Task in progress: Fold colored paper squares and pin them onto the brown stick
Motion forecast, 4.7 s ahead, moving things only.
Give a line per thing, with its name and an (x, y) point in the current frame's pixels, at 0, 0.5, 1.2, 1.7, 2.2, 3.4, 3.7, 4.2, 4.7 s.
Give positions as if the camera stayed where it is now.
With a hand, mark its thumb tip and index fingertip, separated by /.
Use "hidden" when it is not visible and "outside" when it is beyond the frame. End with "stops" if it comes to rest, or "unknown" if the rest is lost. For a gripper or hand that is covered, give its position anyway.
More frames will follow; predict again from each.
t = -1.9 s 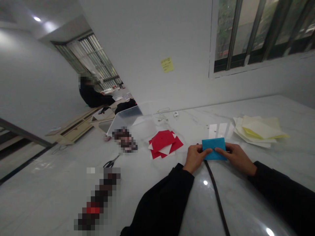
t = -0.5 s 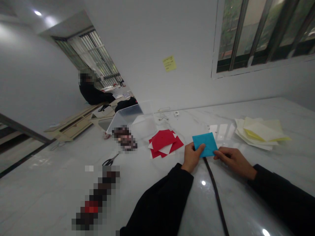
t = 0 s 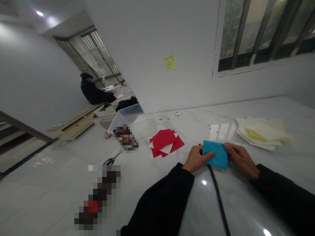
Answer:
blue folded paper square: (216, 154) (214, 152) (214, 147) (210, 146) (208, 146) (208, 146) (205, 143) stops
left hand: (215, 153)/(213, 155) (214, 151)/(211, 153) (211, 147)/(211, 149) (210, 146)/(209, 147) (207, 146)/(206, 147) (207, 146)/(206, 147) (204, 144)/(205, 144) stops
right hand: (224, 145)/(224, 155) (216, 154)/(216, 159) (217, 148)/(214, 152) (222, 141)/(218, 146) (218, 131)/(218, 131) (213, 130)/(213, 128) (214, 131)/(213, 131) (214, 130)/(214, 130) (218, 135)/(218, 136)

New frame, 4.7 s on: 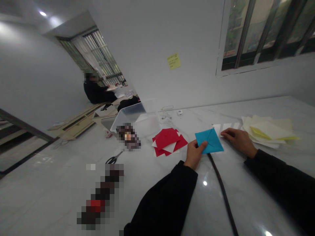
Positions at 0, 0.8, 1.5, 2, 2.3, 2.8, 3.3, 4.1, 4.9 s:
blue folded paper square: (209, 141) (210, 141) (218, 146) (218, 147) (220, 149) (220, 148) (232, 137) (231, 151) (231, 152)
brown stick: (222, 187) (222, 187) (222, 187) (222, 187) (222, 187) (222, 187) (223, 188) (196, 173) (200, 176)
small metal pin: (221, 135) (229, 140) (220, 149) (220, 151) (221, 151) (219, 150) hidden hidden hidden
left hand: (208, 141)/(207, 141) (212, 142)/(210, 142) (220, 148)/(217, 147) (221, 150)/(219, 149) (222, 151)/(220, 150) (220, 150)/(219, 150) (211, 146)/(204, 140) (216, 152)/(216, 146) (219, 158)/(219, 152)
right hand: (222, 134)/(222, 135) (232, 140)/(230, 138) (222, 149)/(221, 150) (221, 153)/(220, 152) (222, 152)/(222, 151) (222, 151)/(224, 133) (233, 139)/(230, 139) (230, 150)/(228, 150) (231, 152)/(228, 151)

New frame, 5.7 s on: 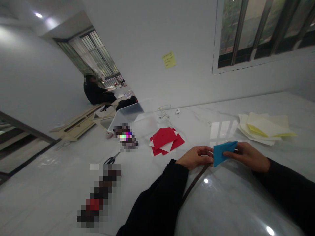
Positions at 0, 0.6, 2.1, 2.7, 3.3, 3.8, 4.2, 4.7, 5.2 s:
blue folded paper square: (223, 153) (227, 147) (213, 127) (218, 133) (220, 135) (222, 136) (221, 133) (216, 134) (219, 136)
brown stick: (195, 182) (196, 181) (201, 173) (201, 177) (202, 177) (201, 176) (202, 177) (205, 179) (204, 180)
small metal pin: hidden hidden (214, 127) (218, 133) (221, 135) (220, 133) (220, 132) (217, 134) (220, 136)
left hand: (214, 162)/(215, 155) (215, 162)/(219, 152) (209, 145)/(206, 141) (212, 151)/(210, 146) (215, 154)/(212, 148) (215, 154)/(212, 148) (213, 152)/(211, 147) (214, 153)/(211, 145) (216, 156)/(213, 146)
right hand: (223, 154)/(221, 154) (227, 148)/(223, 150) (228, 138)/(225, 134) (231, 137)/(230, 133) (229, 139)/(231, 130) (229, 142)/(226, 133) (233, 136)/(231, 144) (231, 138)/(231, 131) (234, 136)/(231, 131)

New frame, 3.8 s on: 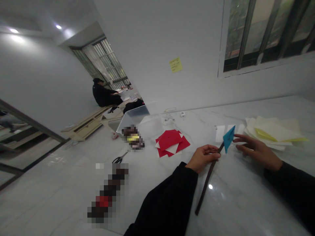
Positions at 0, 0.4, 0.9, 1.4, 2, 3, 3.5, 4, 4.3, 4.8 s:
left hand: (222, 156)/(219, 151) (220, 155)/(218, 149) (221, 156)/(217, 148) (224, 158)/(220, 149) (223, 158)/(220, 149) (220, 154)/(217, 147) (222, 157)/(219, 149) (219, 153)/(217, 147) stops
right hand: (236, 145)/(233, 136) (240, 139)/(239, 147) (239, 141)/(238, 134) (242, 139)/(238, 134) (239, 141)/(238, 133) (236, 143)/(233, 147) (237, 145)/(242, 129) (236, 150)/(234, 146) (235, 147)/(233, 138) (231, 163)/(233, 166)

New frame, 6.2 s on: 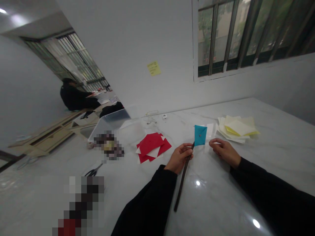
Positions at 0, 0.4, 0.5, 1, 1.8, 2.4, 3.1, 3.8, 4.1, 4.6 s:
right hand: (209, 143)/(210, 145) (206, 157)/(205, 166) (206, 155)/(204, 161) (212, 143)/(214, 135) (209, 151)/(211, 158) (209, 151)/(206, 148) (204, 164)/(206, 173) (211, 146)/(210, 140) (210, 149)/(211, 150) (209, 149)/(209, 150)

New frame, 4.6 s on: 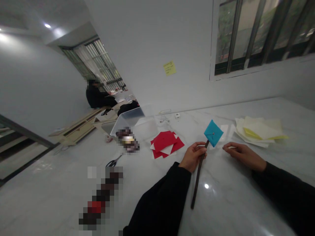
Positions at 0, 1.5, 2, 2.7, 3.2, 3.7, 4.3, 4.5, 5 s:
blue folded paper square: (214, 133) (217, 135) (216, 133) (201, 130) (199, 139) (196, 141) (204, 146) (204, 145) (208, 140)
brown stick: (198, 174) (197, 175) (197, 174) (210, 176) (210, 184) (210, 185) (206, 188) (204, 188) (207, 184)
small metal pin: (214, 133) (217, 135) (216, 133) (201, 128) (199, 138) (196, 140) (203, 145) (204, 145) (208, 140)
left hand: (208, 150)/(205, 145) (210, 151)/(208, 146) (209, 149)/(208, 144) (205, 148)/(204, 145) (198, 142)/(198, 140) (195, 141)/(196, 141) (204, 144)/(205, 143) (204, 144)/(205, 143) (201, 145)/(199, 142)
right hand: (225, 149)/(224, 150) (229, 142)/(231, 133) (225, 148)/(234, 160) (204, 150)/(210, 159) (202, 162)/(210, 170) (207, 145)/(205, 151) (207, 148)/(204, 149) (207, 148)/(204, 149) (211, 143)/(209, 144)

